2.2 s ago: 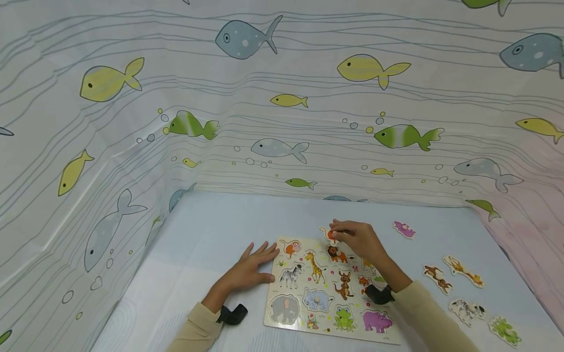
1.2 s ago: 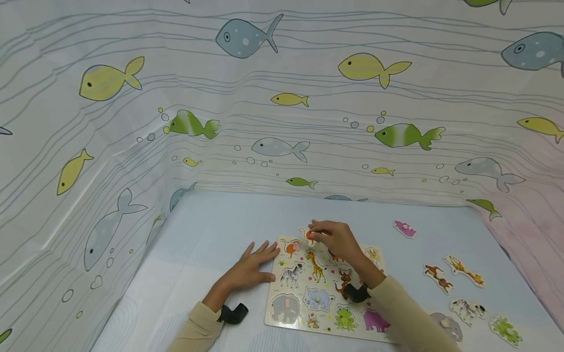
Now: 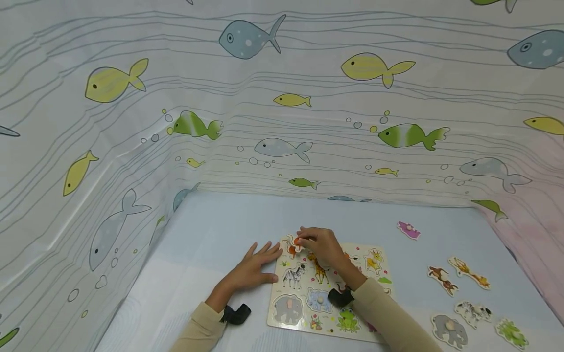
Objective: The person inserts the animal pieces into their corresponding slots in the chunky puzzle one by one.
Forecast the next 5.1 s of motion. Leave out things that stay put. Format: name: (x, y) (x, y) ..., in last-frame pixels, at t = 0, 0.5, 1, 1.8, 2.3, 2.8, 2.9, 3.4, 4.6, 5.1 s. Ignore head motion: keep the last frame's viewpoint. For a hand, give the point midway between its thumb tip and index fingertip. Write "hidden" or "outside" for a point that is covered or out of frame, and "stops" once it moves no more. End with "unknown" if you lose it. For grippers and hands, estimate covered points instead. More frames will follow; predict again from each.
right hand: (292, 241) (289, 244) (288, 246) (287, 248) (287, 248) (287, 247) (287, 247) (286, 248) (307, 231) (348, 224)

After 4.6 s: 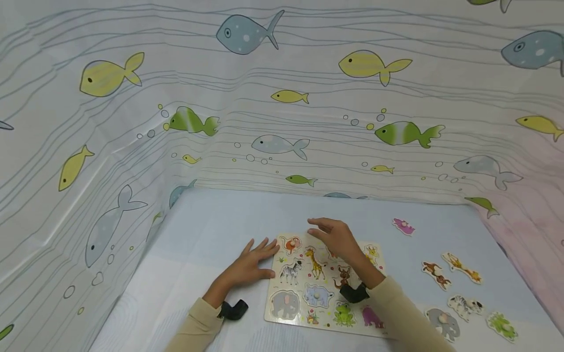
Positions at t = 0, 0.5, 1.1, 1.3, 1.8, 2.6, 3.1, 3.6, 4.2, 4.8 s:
right hand: (304, 227) (345, 221) (386, 210) (393, 211) (402, 215) (400, 221) (398, 223) (398, 222) (398, 224) (395, 225)

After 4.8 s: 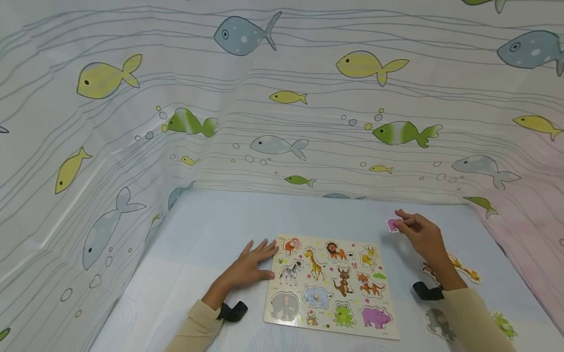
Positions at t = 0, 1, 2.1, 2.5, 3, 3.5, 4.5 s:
purple hippo puzzle piece: (397, 226) (399, 266) (383, 296) (376, 306) (373, 314) stops
right hand: (393, 225) (393, 264) (379, 299) (372, 305) (367, 314) stops

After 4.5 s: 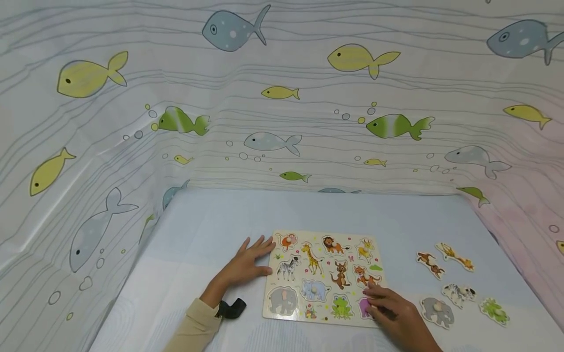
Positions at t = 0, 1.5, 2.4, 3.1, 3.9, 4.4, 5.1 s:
brown kangaroo puzzle piece: (431, 264) (431, 264) (431, 264) (431, 264) (431, 263) (426, 257) (397, 264)
right hand: (363, 309) (446, 264) (436, 259) (428, 262) (427, 260) (426, 254) (395, 260)

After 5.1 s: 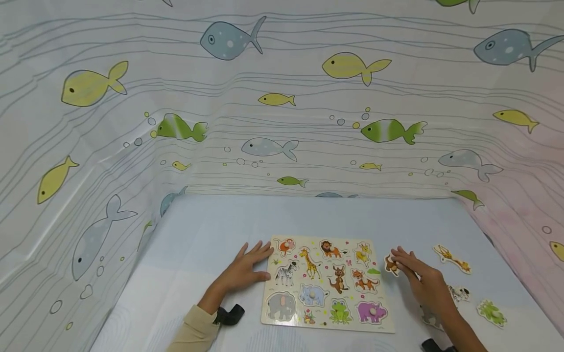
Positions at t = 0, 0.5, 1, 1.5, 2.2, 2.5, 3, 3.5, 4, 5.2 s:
brown kangaroo puzzle piece: (393, 265) (365, 272) (349, 275) (341, 278) stops
right hand: (392, 262) (365, 268) (345, 271) (337, 272) (335, 276) (334, 278) (333, 279) (332, 278) (332, 277) (332, 272)

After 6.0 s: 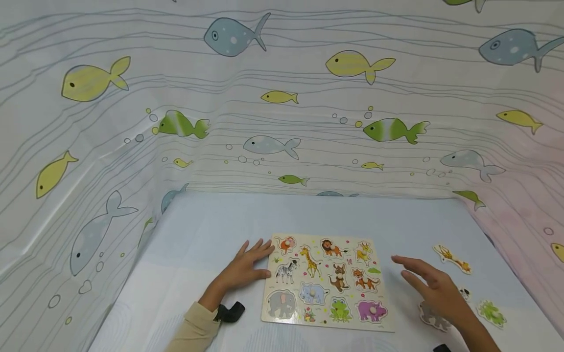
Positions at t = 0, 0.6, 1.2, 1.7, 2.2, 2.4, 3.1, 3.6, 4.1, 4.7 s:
green frog puzzle piece: (492, 314) (492, 314) (492, 314) (492, 314) (490, 309) (489, 308) (489, 308) (488, 303) (456, 287) (406, 284)
right hand: (394, 266) (471, 277) (510, 303) (508, 314) (496, 314) (496, 313) (504, 306) (495, 297) (458, 284) (404, 284)

